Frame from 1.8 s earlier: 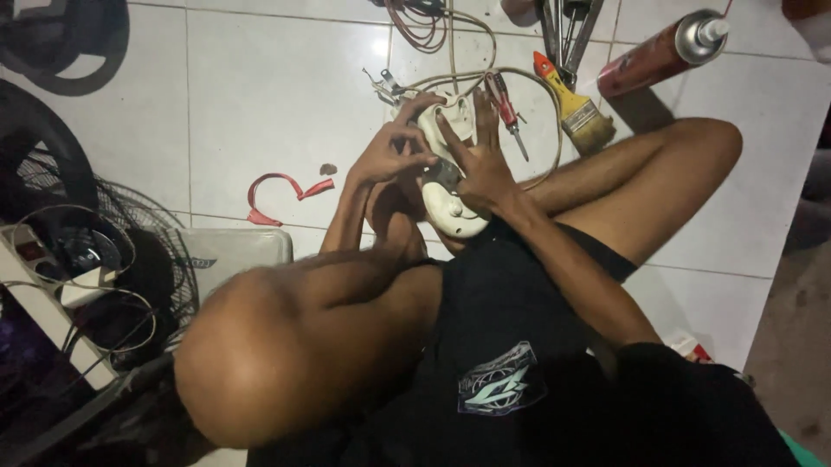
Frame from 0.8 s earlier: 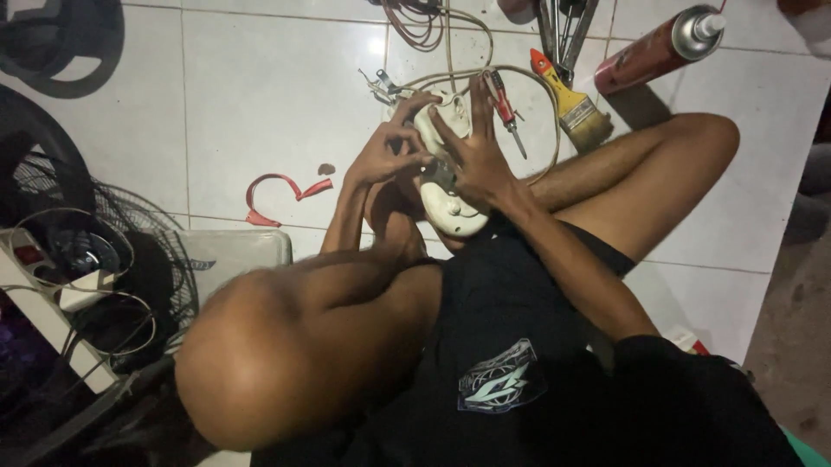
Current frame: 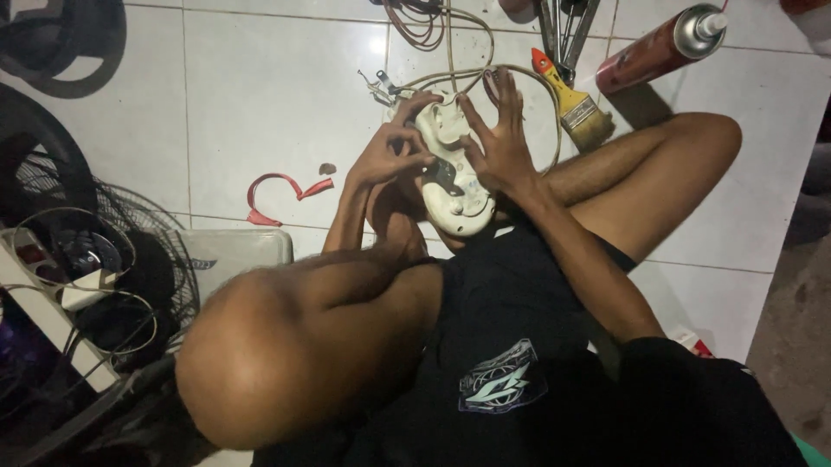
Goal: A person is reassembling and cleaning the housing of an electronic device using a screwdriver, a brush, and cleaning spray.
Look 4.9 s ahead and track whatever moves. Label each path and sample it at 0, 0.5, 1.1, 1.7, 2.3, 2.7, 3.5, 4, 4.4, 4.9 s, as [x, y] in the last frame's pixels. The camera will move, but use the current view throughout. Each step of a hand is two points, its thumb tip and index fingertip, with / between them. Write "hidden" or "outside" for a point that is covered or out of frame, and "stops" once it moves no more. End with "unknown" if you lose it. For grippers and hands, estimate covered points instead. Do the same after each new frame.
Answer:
yellow paintbrush with orange tip: [570, 100] [570, 100] [570, 100] [550, 120] [534, 85] [541, 100] [522, 110] [517, 123] [531, 115] [524, 133]
right hand: [459, 138]/[458, 95] [446, 143]/[443, 105] [473, 167]/[457, 136] [562, 127]/[568, 111] [510, 87]/[523, 55] [518, 94]/[528, 66] [494, 115]/[498, 97] [490, 134]/[500, 115] [497, 117]/[508, 111] [493, 142]/[496, 127]

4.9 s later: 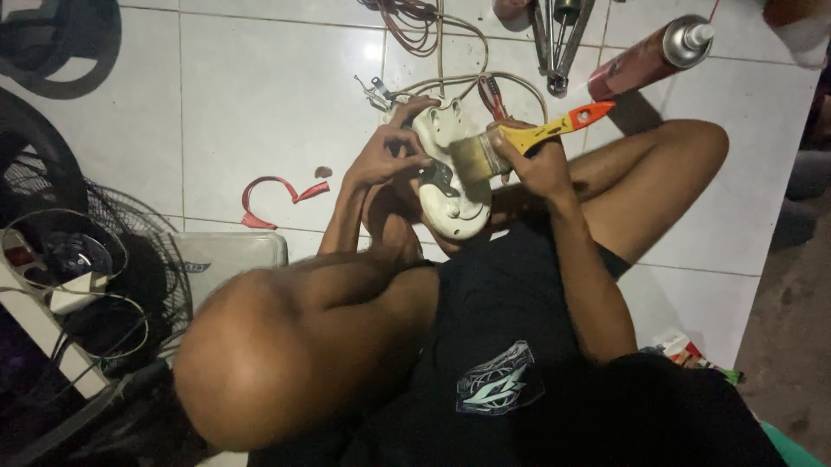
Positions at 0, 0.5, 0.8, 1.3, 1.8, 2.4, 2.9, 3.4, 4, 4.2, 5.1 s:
grey metal mounting plate: [439, 176] [439, 182] [440, 181] [438, 180] [439, 180] [441, 180] [441, 165] [443, 158] [463, 128] [458, 130] [465, 151]
yellow paintbrush with orange tip: [523, 139] [519, 126] [538, 104] [525, 115] [509, 119] [498, 117] [578, 105] [562, 113] stops
left hand: [434, 167]/[428, 162] [434, 170]/[429, 164] [431, 174]/[419, 169] [435, 169]/[428, 162] [435, 168]/[429, 162] [433, 166]/[427, 162] [437, 149]/[427, 151] [435, 142]/[426, 147] [436, 142]/[437, 140] [442, 150]/[439, 142] [442, 168]/[439, 157]
right hand: [492, 147]/[495, 132] [478, 127]/[494, 97] [510, 97]/[520, 76] [488, 118]/[504, 112] [479, 125]/[493, 115] [466, 125]/[477, 120] [554, 116]/[585, 114] [486, 154]/[490, 140] [482, 130]/[486, 107] [469, 146]/[476, 115] [462, 174]/[477, 130]

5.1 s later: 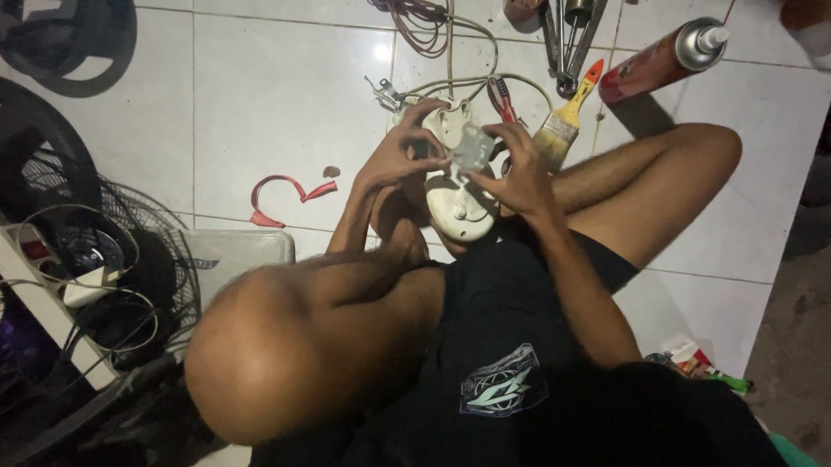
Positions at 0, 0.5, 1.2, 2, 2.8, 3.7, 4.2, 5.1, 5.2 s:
grey metal mounting plate: [473, 149] [458, 127] [450, 130] [441, 135] [434, 138] [440, 138] [440, 137] [448, 139] [447, 141]
left hand: [449, 166]/[446, 155] [448, 163]/[434, 138] [445, 157]/[426, 114] [447, 161]/[429, 111] [446, 153]/[435, 119] [441, 162]/[440, 118] [441, 165]/[438, 119] [453, 163]/[407, 107] [454, 160]/[412, 105]
right hand: [469, 172]/[485, 128] [443, 147]/[478, 124] [437, 148]/[465, 113] [451, 158]/[465, 116] [440, 171]/[446, 128] [438, 175]/[431, 127] [441, 164]/[425, 133] [558, 122]/[574, 111] [547, 118]/[569, 108]

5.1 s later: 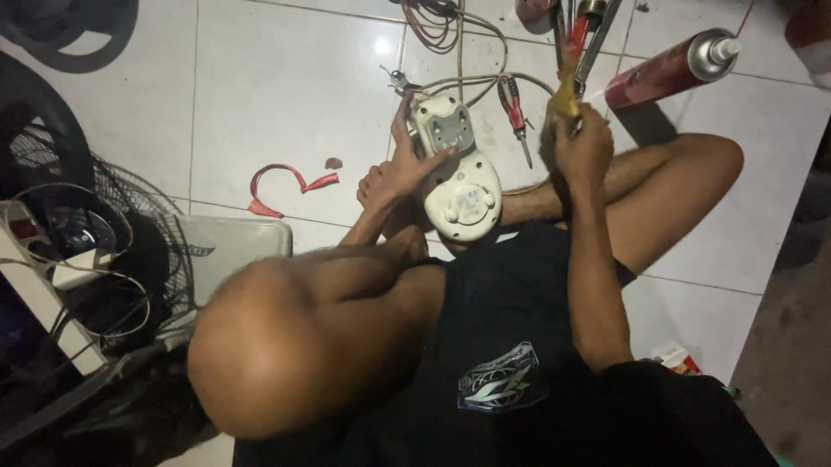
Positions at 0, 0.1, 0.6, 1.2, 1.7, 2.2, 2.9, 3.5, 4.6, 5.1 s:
yellow paintbrush with orange tip: [566, 99] [573, 95] [494, 137] [570, 109] stops
small metal screw: hidden hidden hidden hidden hidden hidden hidden hidden [539, 110] [448, 144]
left hand: [453, 155]/[410, 96] [454, 153]/[414, 95] [439, 166]/[413, 102] [445, 158]/[412, 95] [442, 158]/[405, 93] [450, 155]/[408, 89] [457, 159]/[417, 94] stops
right hand: [558, 119]/[574, 110] [548, 114]/[570, 105] [454, 142]/[458, 126] [550, 128]/[572, 115] [532, 126]/[528, 117] [514, 112]/[517, 101] [471, 143]/[470, 135] [471, 141]/[470, 129] [530, 108]/[531, 104] [455, 152]/[455, 139]

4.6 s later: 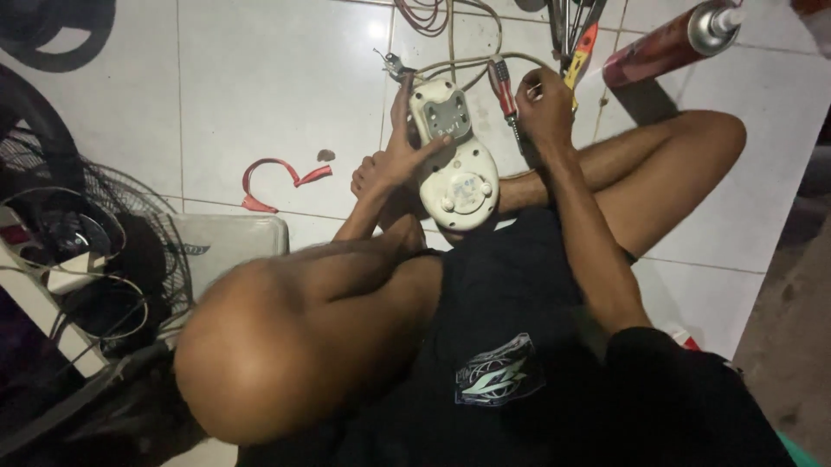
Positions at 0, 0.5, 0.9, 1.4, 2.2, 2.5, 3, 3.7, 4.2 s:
red-handled screwdriver: [505, 99] [505, 99] [505, 99] [508, 95] [554, 78] [529, 110] [534, 108] [514, 107] [508, 101]
small metal screw: [535, 91] [441, 128] [438, 125] hidden hidden hidden hidden hidden hidden
left hand: [450, 143]/[410, 78] [451, 145]/[413, 80] [451, 146]/[416, 80] [453, 144]/[412, 80] [451, 131]/[432, 81] [454, 133]/[437, 83] [456, 132]/[440, 84] [460, 130]/[451, 98] [468, 129]/[461, 106]
right hand: [526, 88]/[527, 84] [449, 136]/[448, 122] [441, 136]/[442, 130] [503, 84]/[516, 97] [537, 85]/[542, 67] [501, 113]/[523, 95] [507, 105]/[533, 91] [471, 106]/[501, 101] [460, 105]/[489, 99]

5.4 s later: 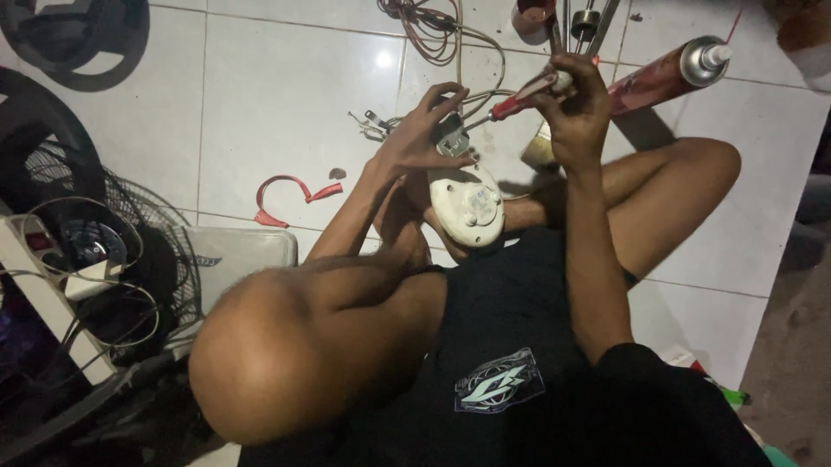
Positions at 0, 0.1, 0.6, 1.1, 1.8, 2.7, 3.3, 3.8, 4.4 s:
red-handled screwdriver: [515, 102] [516, 103] [515, 93] [517, 91] [513, 90] [516, 99] [516, 97] [527, 115] [525, 120]
left hand: [467, 165]/[469, 94] [466, 164]/[467, 94] [463, 167]/[460, 87] [456, 164]/[445, 113] [456, 163]/[445, 112] [456, 159]/[444, 111] [457, 162]/[453, 115] [468, 163]/[467, 107] [470, 159]/[463, 102]
right hand: [524, 100]/[552, 63] [521, 94]/[543, 65] [561, 61]/[548, 40] [541, 64]/[554, 31] [573, 71]/[561, 17] [524, 71]/[546, 49] [539, 92]/[546, 48] [508, 118]/[508, 105] [492, 115]/[485, 122]

